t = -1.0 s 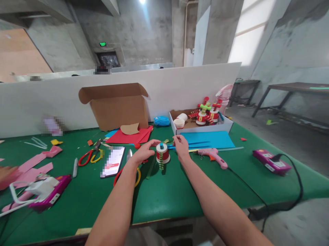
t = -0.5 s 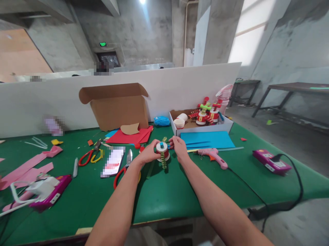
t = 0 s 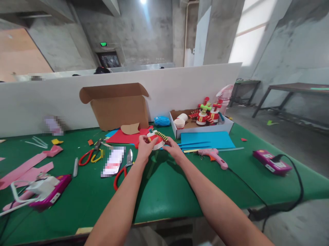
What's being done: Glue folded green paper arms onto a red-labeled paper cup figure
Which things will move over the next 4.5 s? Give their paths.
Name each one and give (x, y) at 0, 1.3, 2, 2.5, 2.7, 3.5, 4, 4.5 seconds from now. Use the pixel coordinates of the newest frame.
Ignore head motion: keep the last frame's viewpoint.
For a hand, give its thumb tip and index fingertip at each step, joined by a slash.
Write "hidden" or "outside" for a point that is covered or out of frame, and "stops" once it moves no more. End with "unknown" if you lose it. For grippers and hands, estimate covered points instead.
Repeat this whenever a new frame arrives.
red-labeled paper cup figure with folded green arms: (156, 141) (161, 143) stops
left hand: (157, 137)/(148, 138) (167, 148)/(161, 138) (168, 150)/(162, 136) (167, 151)/(162, 143) (167, 151)/(163, 142) stops
right hand: (161, 147)/(161, 138) (167, 138)/(167, 130) (166, 139)/(163, 133) (168, 137)/(165, 134) (168, 138)/(164, 136) stops

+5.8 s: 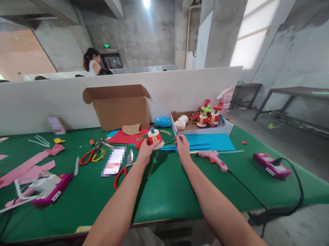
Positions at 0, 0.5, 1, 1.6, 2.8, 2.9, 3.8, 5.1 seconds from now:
red-labeled paper cup figure with folded green arms: (155, 139) (164, 144) (165, 143) (162, 149) (153, 137) (156, 138) (146, 133) (141, 133)
left hand: (160, 140)/(155, 135) (167, 149)/(162, 141) (151, 143)/(152, 138) (164, 150)/(163, 137) (146, 132)/(146, 133) (148, 132)/(148, 133) (136, 129)/(139, 130) (131, 130)/(134, 130)
right hand: (176, 136)/(175, 138) (161, 146)/(166, 134) (166, 144)/(169, 137) (162, 152)/(162, 142) (156, 155)/(155, 149) (152, 160)/(151, 150) (152, 161)/(154, 162) (173, 148)/(171, 151)

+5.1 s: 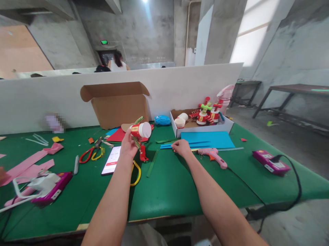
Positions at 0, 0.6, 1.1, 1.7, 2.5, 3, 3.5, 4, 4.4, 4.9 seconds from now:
red-labeled paper cup figure with folded green arms: (141, 131) (153, 134) (154, 135) (141, 131) (141, 133) (144, 135) (147, 136) (167, 151) stops
left hand: (130, 128)/(133, 128) (142, 130)/(146, 128) (143, 131)/(148, 129) (130, 130)/(133, 129) (131, 129)/(134, 129) (134, 130)/(137, 128) (138, 129)/(140, 129) (168, 152)/(168, 140) (165, 151)/(164, 135) (164, 150)/(164, 137)
right hand: (173, 146)/(171, 149) (164, 144)/(162, 140) (159, 146)/(161, 148) (167, 138)/(166, 141) (178, 131)/(176, 132) (166, 137)/(164, 138) (172, 131)/(169, 134) (181, 127)/(178, 129) (176, 128)/(173, 130) (177, 128)/(173, 131)

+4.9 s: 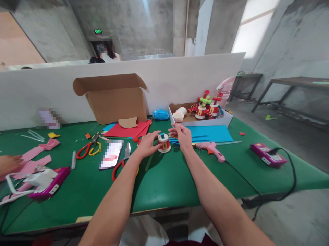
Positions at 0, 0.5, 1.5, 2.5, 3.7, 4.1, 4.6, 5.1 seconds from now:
left hand: (162, 144)/(162, 132) (152, 132)/(154, 126) (164, 138)/(166, 139) (162, 136)/(164, 138) (160, 134)/(159, 137) (167, 156)/(163, 160) (166, 141)/(162, 132) (167, 141)/(164, 134)
right hand: (175, 122)/(172, 125) (160, 138)/(155, 138) (167, 141)/(159, 132) (163, 131)/(160, 122) (166, 137)/(164, 137) (166, 138)/(165, 139) (166, 132)/(164, 134) (165, 132)/(164, 135)

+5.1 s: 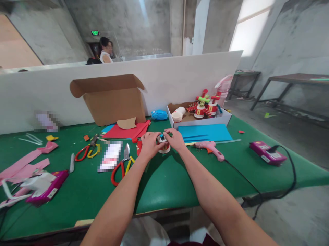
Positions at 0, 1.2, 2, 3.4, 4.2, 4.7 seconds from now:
left hand: (166, 141)/(162, 135) (161, 136)/(162, 136) stops
right hand: (164, 133)/(163, 135) (172, 127)/(170, 129) (163, 137)/(163, 138) (162, 139)/(163, 139) (167, 136)/(166, 138) (164, 138)/(164, 139)

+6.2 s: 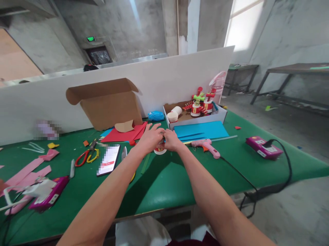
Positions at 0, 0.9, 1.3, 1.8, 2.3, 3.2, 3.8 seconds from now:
left hand: (158, 140)/(161, 141) (157, 159)/(158, 162) (156, 199)/(171, 190) (161, 192)/(173, 194) (167, 225)/(186, 240) (156, 135)/(156, 131) (158, 137)/(159, 135)
right hand: (158, 148)/(157, 138) (156, 146)/(160, 139) (156, 146)/(160, 140) (155, 146)/(160, 139) (156, 146)/(159, 139) (164, 133)/(160, 134) (159, 133)/(159, 136)

